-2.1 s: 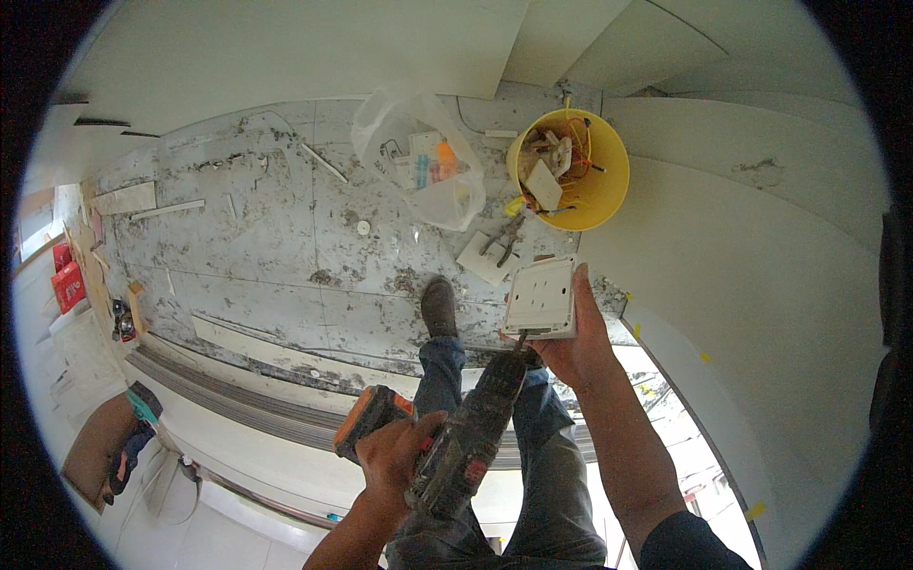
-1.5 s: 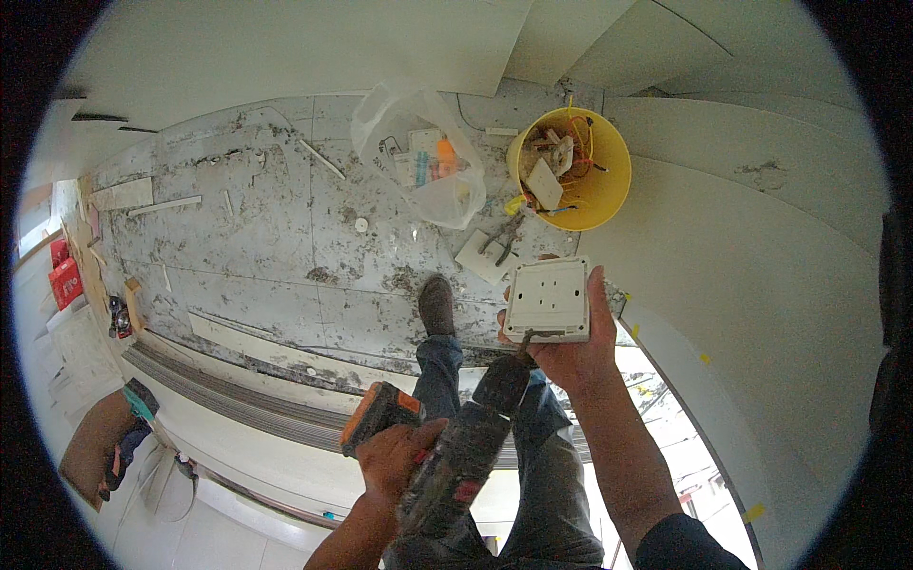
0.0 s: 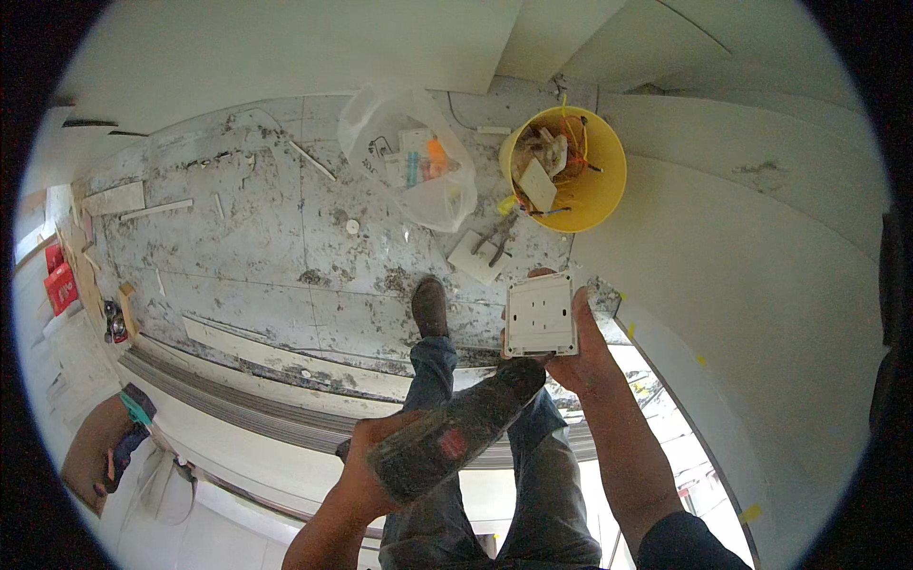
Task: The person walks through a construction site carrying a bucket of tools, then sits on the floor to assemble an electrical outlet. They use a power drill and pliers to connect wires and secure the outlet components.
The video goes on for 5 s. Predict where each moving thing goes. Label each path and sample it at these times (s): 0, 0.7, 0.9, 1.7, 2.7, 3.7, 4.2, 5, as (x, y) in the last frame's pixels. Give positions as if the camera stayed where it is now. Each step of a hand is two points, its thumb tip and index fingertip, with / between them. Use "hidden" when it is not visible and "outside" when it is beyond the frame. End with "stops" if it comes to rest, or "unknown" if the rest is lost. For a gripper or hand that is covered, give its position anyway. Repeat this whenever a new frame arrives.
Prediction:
black and orange cordless drill: (451, 435) (452, 432) (465, 441) (404, 344) (416, 293) hidden hidden hidden
white outlet back box: (541, 316) (542, 322) (542, 315) (530, 313) (507, 257) hidden hidden hidden
translucent plastic bag: (411, 157) (411, 157) (411, 157) (411, 157) (426, 170) (435, 181) (435, 181) hidden
dark metal drill bit: (548, 356) (553, 360) (552, 352) hidden (424, 237) hidden hidden hidden
left hand: (446, 464)/(446, 431) (447, 462)/(448, 430) (456, 457)/(453, 424) (411, 359)/(397, 338) (412, 306)/(403, 274) unknown
right hand: (589, 283)/(531, 279) (587, 285)/(531, 283) (588, 281)/(532, 280) (546, 298)/(523, 299) (494, 180)/(493, 186) unknown

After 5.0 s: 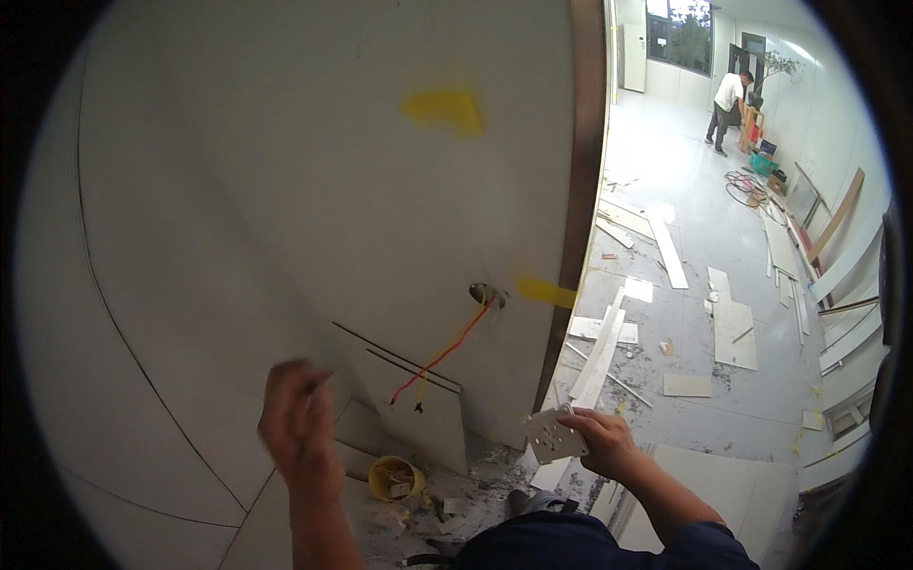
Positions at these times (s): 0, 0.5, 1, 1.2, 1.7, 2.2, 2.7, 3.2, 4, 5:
white outlet faceplate: (555, 435) (533, 424) (518, 424) (515, 430) (522, 442) (481, 461) (510, 465) (507, 467) (533, 461) (381, 506)
red and yellow wires: (445, 351) (449, 330) (453, 306) (454, 311) (406, 359) stops
left hand: (332, 393)/(331, 379) (481, 288)/(472, 280) (439, 303)/(436, 300) (438, 308)/(429, 313) (302, 407)/(311, 418) (305, 397)/(290, 378) (374, 249)/(371, 252) (205, 194)/(207, 202) (303, 420)/(303, 404) (339, 488)/(344, 482)
right hand: (576, 437)/(563, 419) (557, 428)/(541, 405) (544, 428)/(529, 406) (544, 434)/(527, 415) (551, 443)/(536, 425) (512, 463)/(493, 449) (536, 471)/(523, 452) (537, 470)/(524, 455) (562, 461)/(547, 446) (391, 468)/(368, 456)

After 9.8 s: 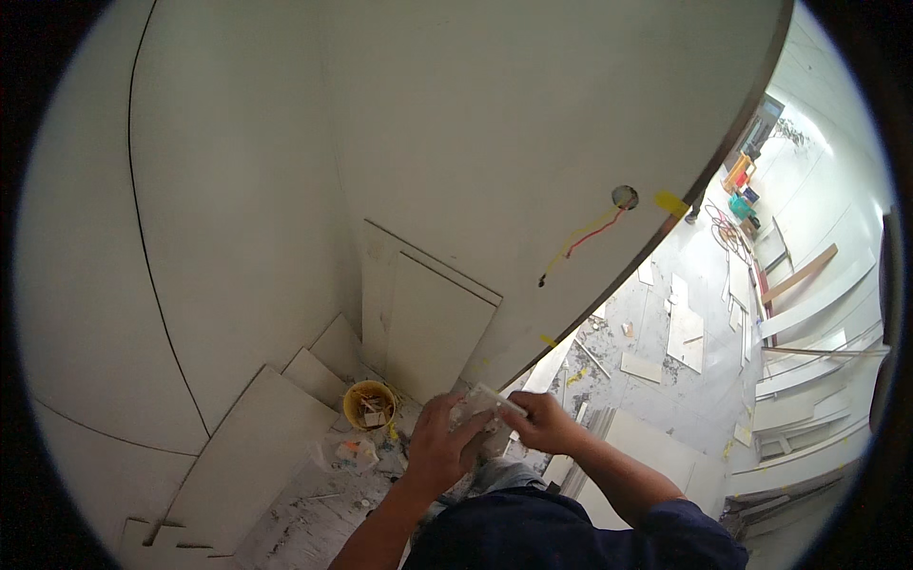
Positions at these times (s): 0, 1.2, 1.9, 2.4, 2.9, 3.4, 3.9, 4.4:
white outlet faceplate: (489, 410) (672, 237) (673, 239) (673, 215) (667, 254) (649, 278) (654, 242) (657, 227)
red and yellow wires: (588, 235) (588, 235) (588, 235) (588, 235) (588, 235) (588, 235) (589, 234) (618, 201)
left hand: (484, 435)/(488, 413) (657, 268)/(643, 249) (653, 246)/(635, 251) (638, 232)/(624, 239) (640, 263)/(626, 274) (623, 292)/(607, 297) (622, 240)/(587, 229) (653, 201)/(641, 206)
right hand: (503, 412)/(508, 415) (668, 255)/(662, 254) (664, 258)/(662, 258) (664, 261)/(668, 247) (662, 272)/(659, 263) (646, 286)/(646, 291) (654, 255)/(661, 263) (655, 238)/(657, 242)

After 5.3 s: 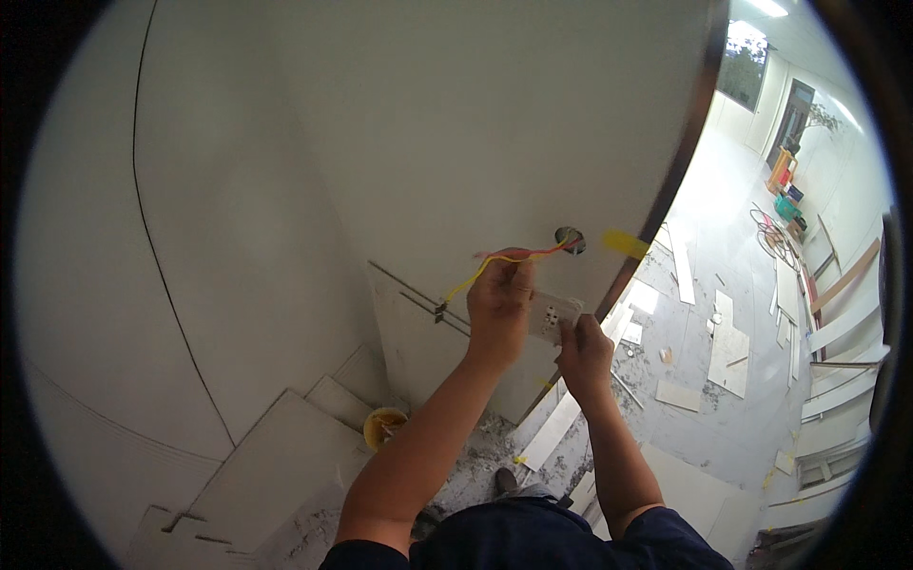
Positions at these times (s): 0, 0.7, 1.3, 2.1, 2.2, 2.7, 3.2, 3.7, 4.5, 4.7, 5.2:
white outlet faceplate: (553, 318) (477, 460) (455, 489) (446, 479) stops
red and black utility knife: hidden hidden hidden hidden hidden (382, 472) (377, 474) (372, 482) stops
left hand: (529, 267)/(530, 262) (451, 463)/(452, 466) (416, 498)/(416, 500) (404, 484)/(402, 481) (403, 484)/(401, 482) (383, 469)/(381, 472) (370, 472)/(370, 471) (382, 494)/(378, 492) (376, 480)/(372, 481) (396, 492)/(393, 493) (427, 521)/(416, 512)
right hand: (564, 322)/(570, 333) (478, 431)/(467, 456) (445, 474)/(451, 486) (429, 468)/(443, 474) (404, 468)/(416, 477) (398, 468)/(401, 466) (392, 470)/(394, 468) (392, 472)/(398, 470) (406, 457)/(410, 465) (435, 470)/(440, 478) (445, 497)/(451, 500)

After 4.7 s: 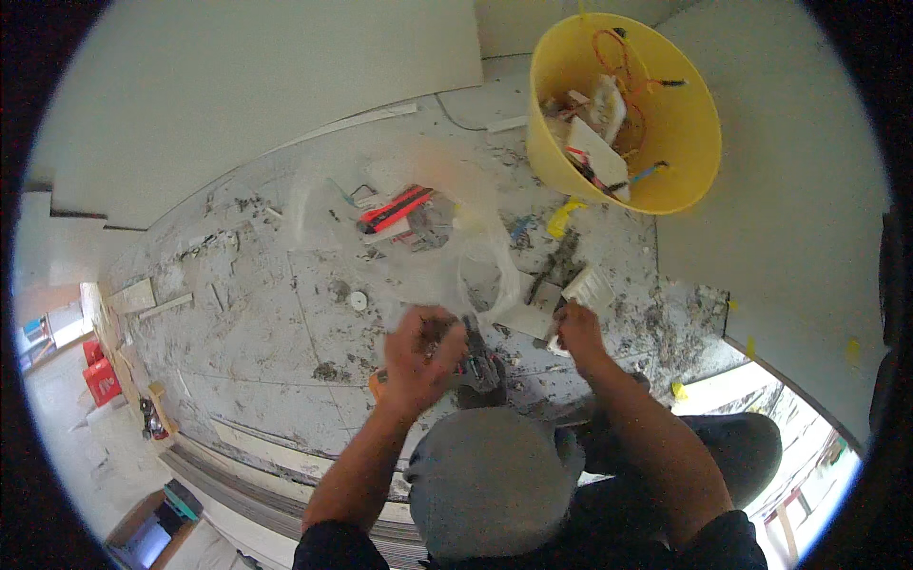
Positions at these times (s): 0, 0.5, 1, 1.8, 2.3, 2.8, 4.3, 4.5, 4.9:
black and orange cordless drill: (476, 365) (462, 369) (443, 378) (470, 389) (464, 389) (455, 377) (476, 364) stops
dark metal drill bit: hidden hidden hidden hidden (523, 319) (527, 307) (528, 273) stops
left hand: (458, 327)/(447, 317) (450, 382)/(445, 350) (457, 399)/(453, 375) (466, 399)/(463, 385) (457, 406)/(453, 393) (456, 391)/(451, 373) (460, 360)/(467, 363) (468, 372)/(464, 362) (458, 365)/(460, 366)
right hand: (569, 298)/(556, 319) (526, 361)/(528, 371) (482, 308)/(460, 321) (495, 332)/(487, 341) (512, 331)/(509, 343) (525, 306)/(516, 322) (529, 279)/(509, 296) (528, 277)/(510, 299) (521, 275)/(506, 298)

